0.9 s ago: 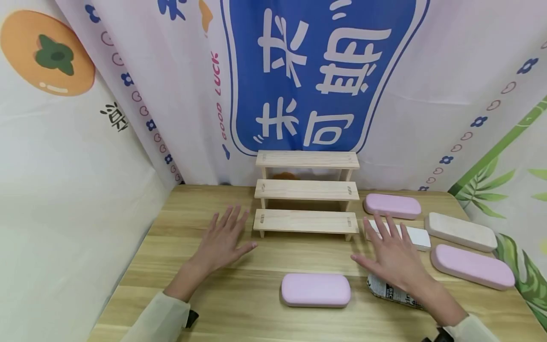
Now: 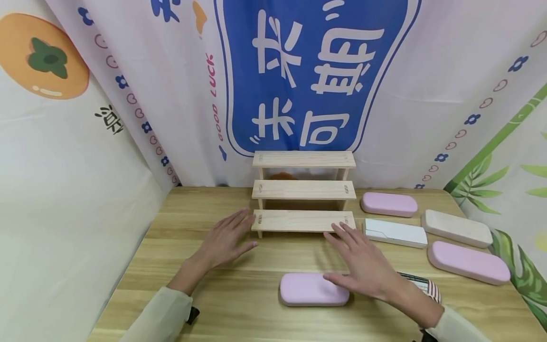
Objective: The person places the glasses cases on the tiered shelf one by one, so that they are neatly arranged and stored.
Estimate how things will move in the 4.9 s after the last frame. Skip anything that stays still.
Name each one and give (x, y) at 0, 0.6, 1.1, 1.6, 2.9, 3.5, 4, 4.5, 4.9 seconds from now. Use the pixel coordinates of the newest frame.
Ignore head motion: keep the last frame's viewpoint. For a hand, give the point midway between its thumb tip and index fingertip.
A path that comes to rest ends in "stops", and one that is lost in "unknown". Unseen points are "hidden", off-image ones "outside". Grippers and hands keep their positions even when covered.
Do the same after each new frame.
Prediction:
pink glasses case: (315, 289) (315, 289) (314, 289) (314, 289) (313, 282) (310, 266) (304, 247) (298, 229) (296, 215)
right hand: (316, 253) (299, 275) (296, 286) (294, 289) (296, 281) (294, 266) (289, 249) (285, 229) (282, 215)

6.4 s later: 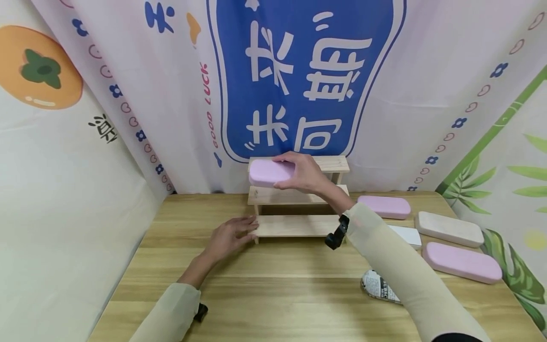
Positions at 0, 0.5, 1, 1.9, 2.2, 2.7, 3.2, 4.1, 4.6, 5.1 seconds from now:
pink glasses case: (278, 174) (277, 164) (273, 159) (268, 159) stops
right hand: (266, 173) (263, 164) (260, 160) (252, 158) (252, 157) (252, 157) (252, 157) (256, 153) (266, 162) (277, 175)

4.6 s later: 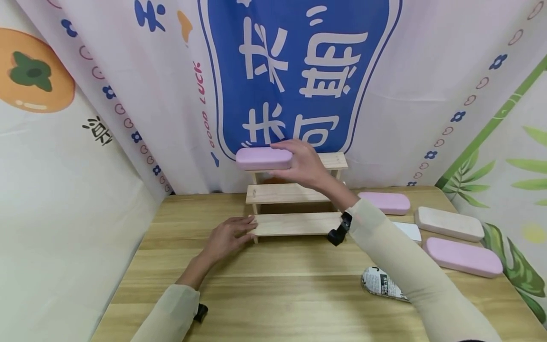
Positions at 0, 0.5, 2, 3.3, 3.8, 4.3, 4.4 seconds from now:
right hand: (263, 161) (274, 174) (324, 226) (372, 267) (380, 275) (383, 280) (383, 280)

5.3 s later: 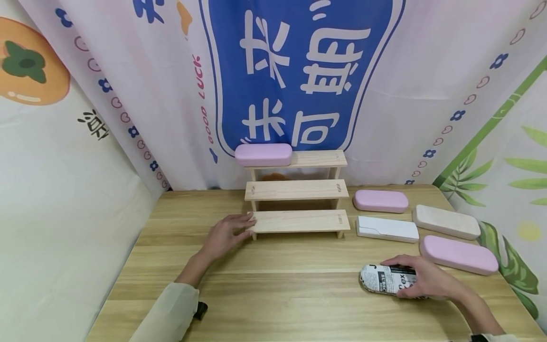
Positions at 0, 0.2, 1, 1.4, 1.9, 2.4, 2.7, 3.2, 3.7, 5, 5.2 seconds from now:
newspaper-print glasses case: (396, 281) (394, 279) (391, 261) (387, 248) (382, 236) (376, 223) (373, 217) (368, 204) (360, 194) (346, 172) (343, 169)
right hand: (379, 279) (378, 277) (376, 260) (374, 246) (370, 235) (366, 224) (363, 218) (357, 205) (351, 194) (339, 173) (336, 171)

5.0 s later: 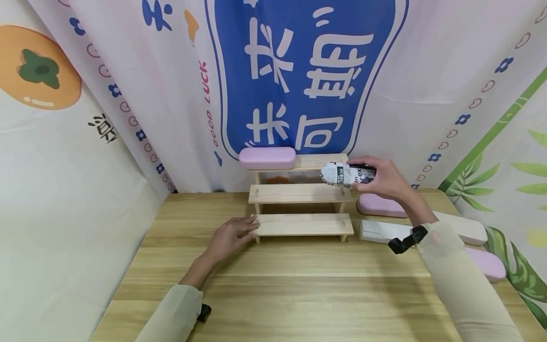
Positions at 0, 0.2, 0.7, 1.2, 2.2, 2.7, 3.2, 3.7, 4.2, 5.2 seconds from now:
newspaper-print glasses case: (350, 175) (347, 173) (341, 167) (335, 162) (330, 158) stops
right hand: (342, 176) (339, 174) (334, 168) (327, 163) (321, 157) (319, 156) (318, 155) (324, 154) (334, 158) (360, 177)

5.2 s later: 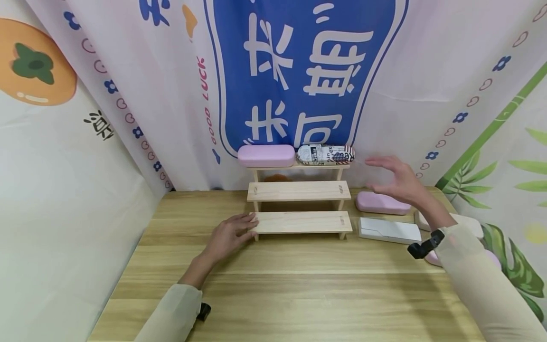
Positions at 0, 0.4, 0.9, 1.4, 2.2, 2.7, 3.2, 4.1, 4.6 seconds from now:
right hand: (359, 175) (363, 184) (367, 195) (371, 207) (373, 223) (373, 227) (375, 229) (376, 227) (379, 223)

